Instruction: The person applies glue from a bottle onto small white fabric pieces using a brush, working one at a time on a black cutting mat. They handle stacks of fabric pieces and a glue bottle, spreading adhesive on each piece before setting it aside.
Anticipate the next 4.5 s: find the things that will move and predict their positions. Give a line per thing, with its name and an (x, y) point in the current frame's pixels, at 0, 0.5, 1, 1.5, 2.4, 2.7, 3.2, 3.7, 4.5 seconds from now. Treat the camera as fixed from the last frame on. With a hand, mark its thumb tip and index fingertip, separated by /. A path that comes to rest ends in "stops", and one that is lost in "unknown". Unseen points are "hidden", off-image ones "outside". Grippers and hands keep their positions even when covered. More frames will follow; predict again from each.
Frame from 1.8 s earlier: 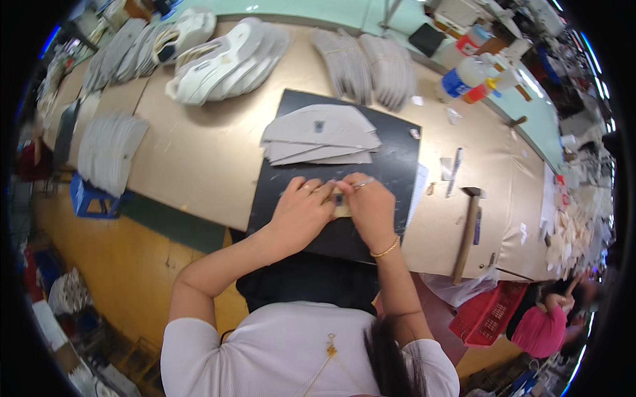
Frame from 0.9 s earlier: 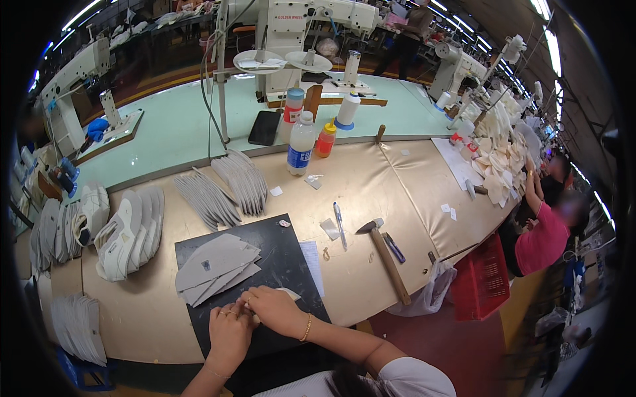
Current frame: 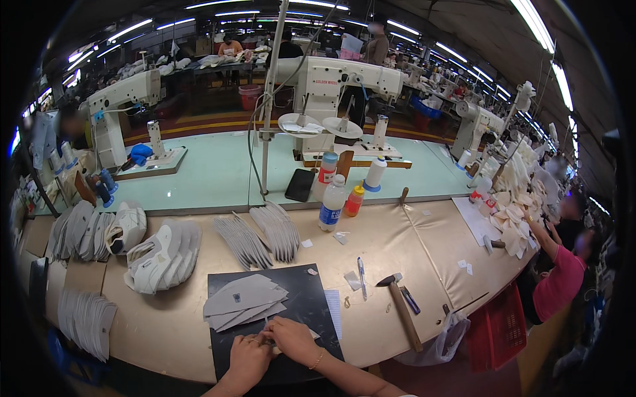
thin marking pen refill: (266, 322) (267, 323) (270, 324) (274, 329) hidden hidden (286, 323) (287, 324) hidden

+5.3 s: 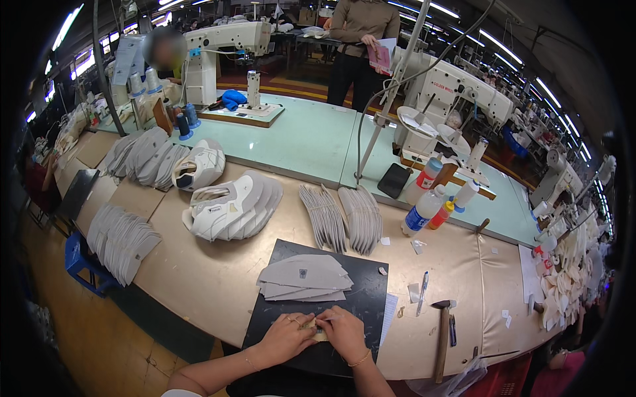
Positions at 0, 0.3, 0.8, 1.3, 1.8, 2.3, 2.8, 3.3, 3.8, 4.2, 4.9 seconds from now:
yellow card template: (320, 332) (322, 329) (327, 328) (321, 325) (319, 316) (307, 281) (323, 306) (323, 329) stops
thin marking pen refill: hidden (357, 319) (397, 323) (399, 336) (400, 336) (405, 330) (401, 331) (394, 336) (397, 344) (391, 341) (341, 308)
grey curved fabric piece: hidden hidden hidden (337, 336) (328, 328) (313, 291) (301, 274) stops
left hand: (313, 343)/(314, 330) (313, 343)/(315, 330) (314, 342)/(319, 315) (309, 339)/(310, 310) (307, 333)/(305, 301) (294, 296)/(297, 276) (308, 324)/(312, 304) (308, 343)/(313, 329) (310, 341)/(312, 326) stops
right hand: (316, 319)/(321, 320) (331, 314)/(331, 312) (379, 313)/(381, 311) (380, 324)/(382, 323) (383, 323)/(384, 321) (391, 320)/(390, 318) (385, 320)/(385, 318) (381, 324)/(379, 318) (373, 331)/(376, 330) (370, 328)/(371, 326) (321, 312)/(324, 314)

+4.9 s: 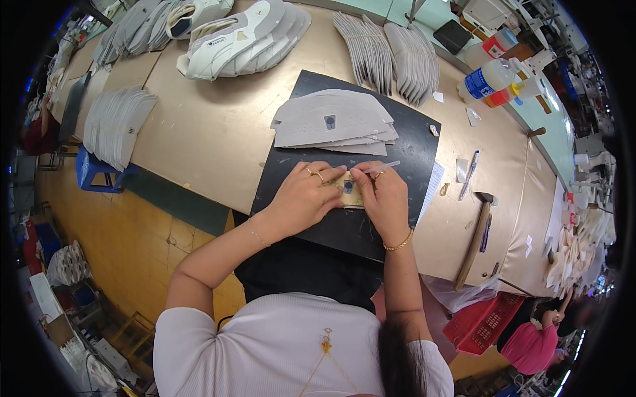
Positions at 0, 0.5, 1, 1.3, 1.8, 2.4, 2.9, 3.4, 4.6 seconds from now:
yellow card template: (350, 192) (350, 192) (354, 190) (357, 183) (353, 154) (348, 192) (346, 193) (343, 195) (358, 155)
thin marking pen refill: (378, 168) (363, 169) (419, 239) (426, 342) (448, 343) (473, 282) (390, 182) (360, 172) (471, 222)
grey curved fabric piece: hidden hidden hidden (360, 168) (328, 112) (328, 112) (328, 112) (328, 112) hidden
left hand: (337, 206)/(337, 193) (340, 208)/(337, 196) (336, 207)/(338, 189) (333, 199)/(337, 180) (327, 176)/(332, 152) (331, 211)/(333, 195) (332, 209)/(334, 194) (333, 209)/(334, 195) (332, 173)/(341, 148)
right hand: (352, 171)/(356, 174) (351, 169)/(355, 172) (361, 209)/(385, 208) (361, 310)/(407, 292) (380, 303)/(427, 286) (432, 239)/(439, 230) (362, 177)/(362, 179) (343, 174)/(346, 174) (446, 199)/(430, 196)

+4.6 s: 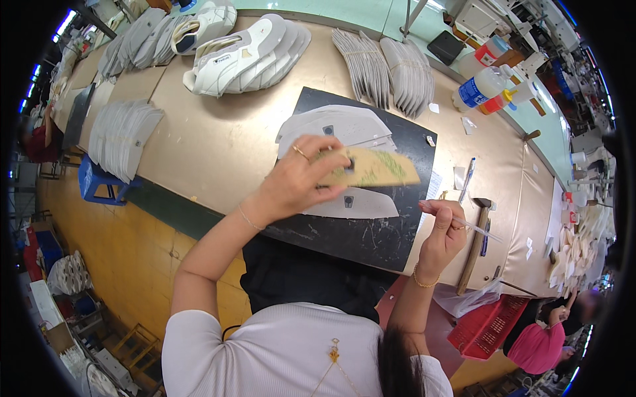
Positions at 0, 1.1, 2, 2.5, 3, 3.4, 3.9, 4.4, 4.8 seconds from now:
yellow card template: (360, 167) (354, 204) (350, 205) (351, 206) (354, 203) (367, 194) (352, 185) (355, 174) (352, 199)
thin marking pen refill: (469, 225) (432, 222) (377, 181) (370, 177) (383, 186) (473, 217) (470, 224) (465, 226) (451, 219)
grey curved fabric piece: (350, 203) (350, 203) (350, 203) (350, 203) (350, 203) (350, 203) (358, 169) (335, 133) (335, 133)
left hand: (335, 185)/(344, 161) (338, 221)/(341, 205) (340, 220)/(340, 205) (342, 219)/(340, 205) (340, 221)/(344, 203) (344, 215)/(353, 195) (333, 207)/(336, 182) (333, 193)/(337, 175) (337, 219)/(338, 201)
right hand: (444, 205)/(429, 203) (405, 206)/(397, 206) (352, 184)/(357, 187) (347, 181)/(354, 184) (366, 177)/(367, 183) (455, 202)/(438, 203) (453, 210)/(436, 211) (445, 210)/(430, 212) (428, 205)/(416, 209)

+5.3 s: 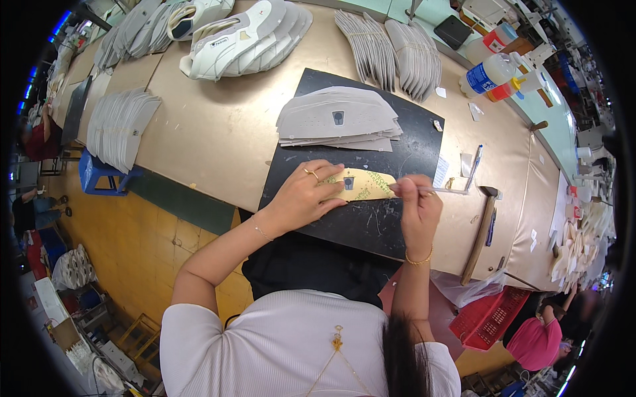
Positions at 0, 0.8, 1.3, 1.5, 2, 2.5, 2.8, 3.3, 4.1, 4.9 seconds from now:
yellow card template: (355, 185) (370, 182) (376, 175) (378, 175) (394, 178) (397, 141) (390, 202) (375, 203) (353, 198) (356, 196)
thin marking pen refill: (435, 190) (416, 159) (404, 143) (400, 152) hidden hidden hidden (420, 222) (390, 214) (382, 224)
grey curved fabric piece: hidden hidden hidden hidden (389, 167) (340, 117) stops
white-and-grey long-necked shoe panel: hidden hidden hidden hidden hidden (99, 256) (99, 256) (99, 256) (267, 124) (272, 158)
left hand: (340, 205)/(340, 187) (356, 194)/(355, 181) (363, 186)/(359, 179) (364, 190)/(361, 181) (374, 190)/(374, 171) (381, 163)/(380, 144) (378, 214)/(383, 187) (351, 205)/(357, 194) (243, 148)/(227, 133) (254, 177)/(253, 166)
right hand: (401, 180)/(396, 184) (368, 160)/(370, 162) (377, 150)/(380, 153) (406, 148)/(398, 146) (468, 163)/(456, 153) (480, 175)/(469, 158) (458, 172)/(452, 159) (412, 183)/(409, 171) (370, 196)/(370, 189) (389, 187)/(391, 170)

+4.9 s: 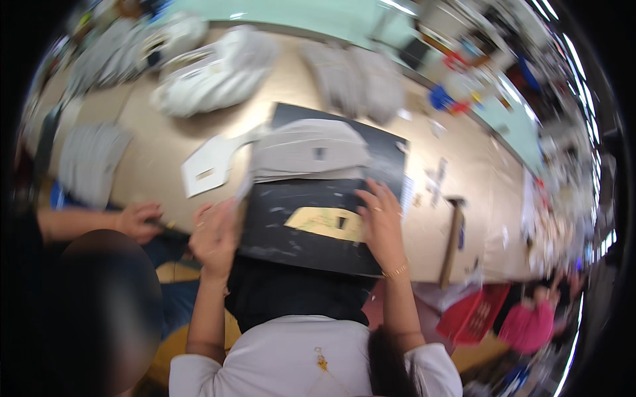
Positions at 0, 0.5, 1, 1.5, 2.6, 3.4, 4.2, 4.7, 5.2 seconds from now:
yellow card template: (328, 223) (333, 221) (379, 198) (370, 199) (369, 190) (367, 181) (407, 193) (431, 205) (417, 197)
thin marking pen refill: (355, 247) (352, 252) (400, 221) (398, 220) (383, 224) (382, 211) (413, 219) (450, 212) (447, 201)
white-and-grey long-necked shoe panel: (241, 191) (279, 214) (286, 213) (180, 164) (222, 154) (224, 158) (198, 150) (140, 178) (241, 284)
white long-necked shoe panel: (211, 165) (211, 165) (211, 165) (211, 165) (211, 165) (211, 165) (186, 177) (177, 195) (288, 306)
left hand: (229, 213)/(228, 203) (308, 247)/(296, 217) (261, 209)/(240, 178) (156, 182)/(125, 156) (199, 161)/(187, 147) (201, 160)/(194, 156) (176, 163)/(170, 155) (117, 196)/(109, 179) (222, 278)/(221, 250)
right hand: (358, 211)/(359, 195) (341, 242)/(347, 210) (387, 210)/(394, 192) (385, 205)/(394, 186) (375, 209)/(379, 192) (373, 206)/(375, 189) (417, 205)/(423, 188) (437, 210)/(445, 196) (436, 195)/(445, 181)

